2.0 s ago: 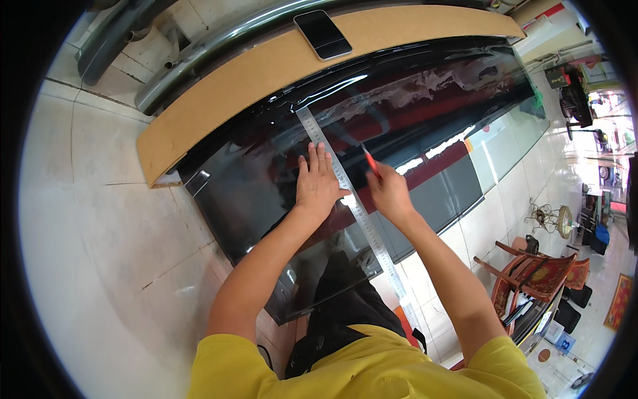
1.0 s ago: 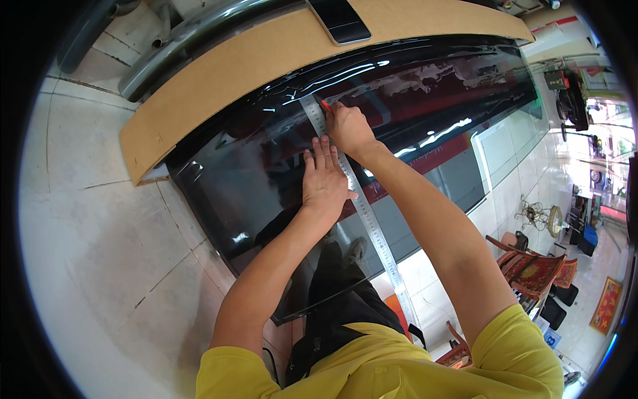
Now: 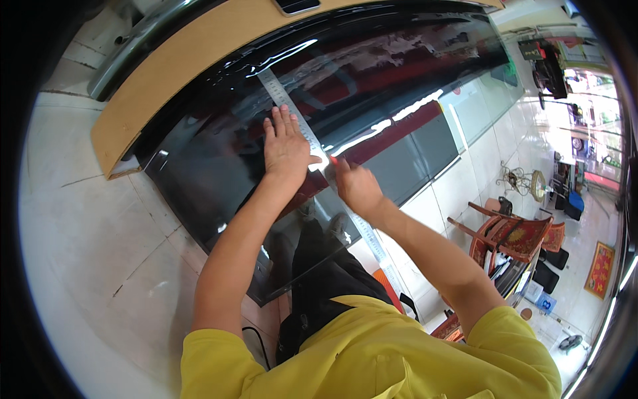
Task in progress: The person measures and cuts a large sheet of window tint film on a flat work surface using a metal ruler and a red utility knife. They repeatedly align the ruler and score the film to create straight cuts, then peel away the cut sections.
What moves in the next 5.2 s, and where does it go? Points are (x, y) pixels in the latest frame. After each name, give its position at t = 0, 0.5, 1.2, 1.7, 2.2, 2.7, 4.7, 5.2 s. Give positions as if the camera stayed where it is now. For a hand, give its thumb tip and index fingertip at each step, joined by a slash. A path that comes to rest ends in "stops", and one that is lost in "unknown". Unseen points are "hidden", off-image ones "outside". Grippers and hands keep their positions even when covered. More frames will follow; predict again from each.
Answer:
long metal ruler: (322, 164) (335, 189) (324, 183) (328, 189) (418, 134) (423, 116) (417, 119) (423, 111)
red utility knife: (334, 161) (384, 255) (372, 238) (374, 249) (443, 200) (447, 173) (453, 166) (453, 168)
left hand: (317, 159)/(290, 115) (311, 157)/(284, 112) (302, 156)/(276, 110) (305, 161)/(277, 112) (405, 103)/(384, 66) (401, 80)/(394, 55) unknown
right hand: (339, 175)/(341, 170) (387, 261)/(386, 257) (364, 238)/(366, 238) (367, 251)/(370, 252) (437, 201)/(436, 206) (444, 173)/(442, 178) (450, 171)/(441, 167) (448, 172)/(439, 169)

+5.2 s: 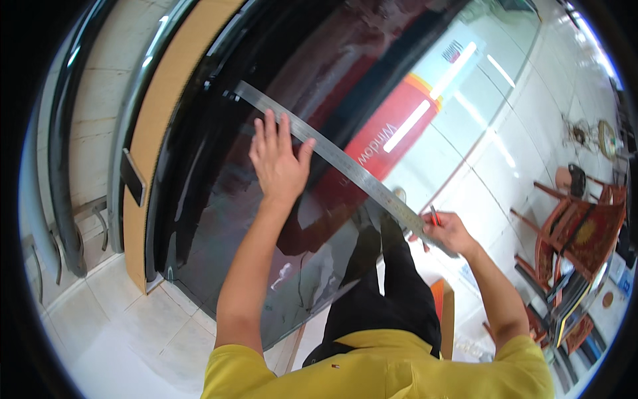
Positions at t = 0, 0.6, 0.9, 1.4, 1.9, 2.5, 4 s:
red utility knife: (435, 217) (442, 218) (444, 218) (443, 219) (436, 221) (433, 220) (263, 80)
left hand: (310, 141)/(283, 114) (309, 141)/(283, 118) (311, 140)/(284, 117) (310, 140)/(284, 116) (306, 141)/(282, 115) (304, 140)/(281, 114) (328, 146)/(289, 114)
right hand: (424, 228)/(413, 224) (430, 227)/(419, 225) (431, 227)/(422, 225) (430, 228)/(420, 225) (424, 230)/(413, 224) (424, 230)/(413, 226) (268, 86)/(276, 85)

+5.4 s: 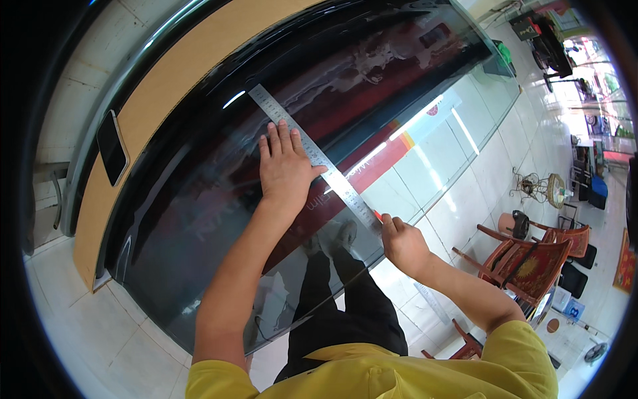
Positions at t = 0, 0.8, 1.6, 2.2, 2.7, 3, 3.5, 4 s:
long metal ruler: (349, 195) (340, 191) (415, 150) (406, 139) (410, 125) (403, 108) (401, 99) (420, 124)
red utility knife: (379, 216) (400, 263) (450, 258) (448, 252) (451, 247) (457, 246) (450, 239) (418, 236)
dark window tint film sheet: (299, 170) (299, 170) (291, 168) (297, 173) (292, 165) (276, 169) (276, 169) (277, 189)
left hand: (321, 167)/(291, 129) (310, 171)/(281, 141) (360, 204)/(343, 183) (386, 206)/(366, 182) (350, 199)/(345, 182) (313, 218)/(304, 203) (150, 221)/(133, 201) (129, 201)/(110, 190)
right hand: (388, 233)/(384, 218) (395, 268)/(400, 254) (434, 261)/(440, 257) (432, 257)/(438, 248) (436, 251)/(442, 243) (442, 250)/(447, 242) (439, 249)/(441, 240) (400, 231)/(406, 242)

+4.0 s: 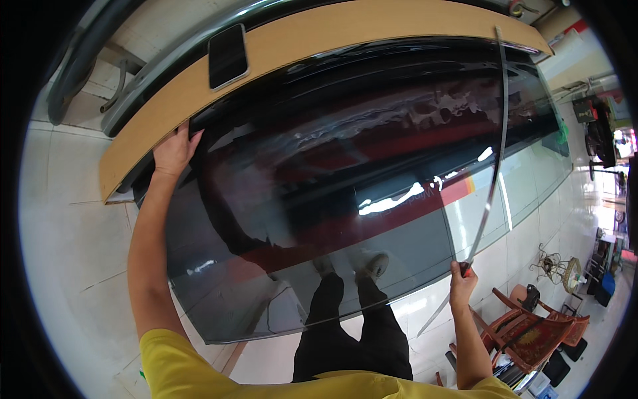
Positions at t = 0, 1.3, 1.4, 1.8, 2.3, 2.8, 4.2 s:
long metal ruler: (497, 170) (557, 233) (560, 239) (556, 252) (549, 259) (539, 269) (491, 228)
red utility knife: (467, 269) (464, 308) (463, 310) (462, 317) (466, 323) hidden hidden
dark window tint film sheet: (349, 185) (355, 192) (357, 194) (358, 202) (345, 210) (340, 214) (364, 187)
left hand: (197, 130)/(183, 108) (185, 133)/(177, 113) (184, 134)/(178, 114) (182, 138)/(172, 114) (170, 133)/(164, 117) (298, 352)/(304, 350) (456, 271)/(460, 264)
right hand: (453, 260)/(454, 272) (455, 298)/(453, 305) (454, 300)/(452, 307) (453, 308)/(452, 315) (458, 314)/(457, 319) (460, 310)/(459, 315) (436, 308)/(434, 310)

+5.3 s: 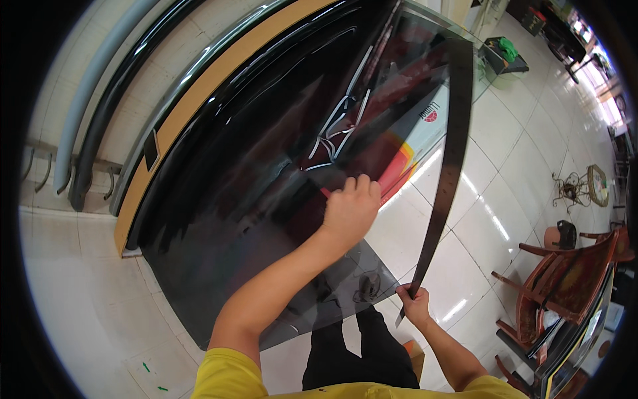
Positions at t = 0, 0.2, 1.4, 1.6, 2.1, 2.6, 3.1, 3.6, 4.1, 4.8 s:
long metal ruler: (449, 180) (463, 173) (496, 192) (492, 194) (493, 201) (486, 222) (441, 223) (272, 310) (221, 217) (215, 208)
red utility knife: hidden hidden hidden hidden hidden hidden (447, 318) (395, 320) (260, 173) (265, 150)
dark window tint film sheet: (294, 195) (302, 195) (311, 212) (313, 210) (317, 208) (318, 207) (270, 214) stops
left hand: (365, 197)/(365, 196) (368, 205)/(367, 205) (399, 250)/(394, 244) (402, 251)/(397, 246) (413, 258)/(407, 255) (419, 267)/(415, 263) (388, 313)/(378, 276) (250, 318)/(263, 302) (178, 254)/(186, 242) (170, 265)/(169, 262)
right hand: (396, 289)/(396, 293) (399, 290)/(400, 294) (426, 297)/(427, 302) (428, 298)/(430, 302) (434, 301)/(435, 305) (437, 306)/(437, 309) (431, 319)/(435, 321) (385, 326)/(371, 300) (262, 162)/(234, 156) (265, 144)/(248, 139)

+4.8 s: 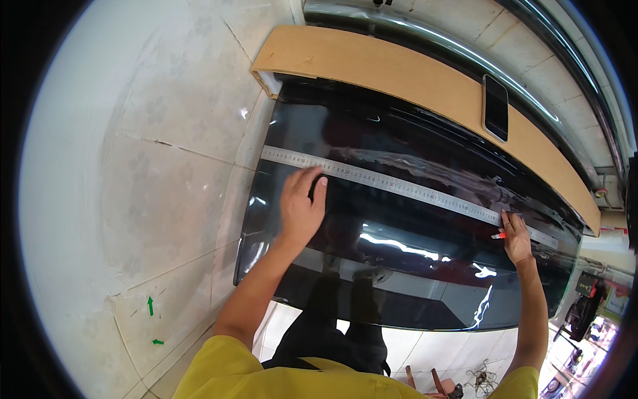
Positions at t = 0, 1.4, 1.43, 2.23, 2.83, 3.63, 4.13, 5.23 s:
long metal ruler: (424, 195) (419, 199) (417, 200) (434, 208) stops
red utility knife: (500, 235) (504, 229) (500, 229) (412, 221) (411, 221) (411, 220) (409, 219) (511, 260)
left hand: (323, 180)/(318, 167) (302, 175)/(287, 153) (300, 175)/(287, 152) (397, 220)/(412, 207) (396, 219)/(414, 208) (396, 218)/(414, 205) (396, 218)/(411, 204) (465, 244)/(478, 236)
right hand: (503, 230)/(504, 210) (498, 225)/(505, 208) (494, 228)/(504, 212) (408, 233)/(414, 223) (406, 231)/(415, 221) (406, 230)/(415, 220) (404, 232)/(413, 222) (508, 264)/(512, 259)

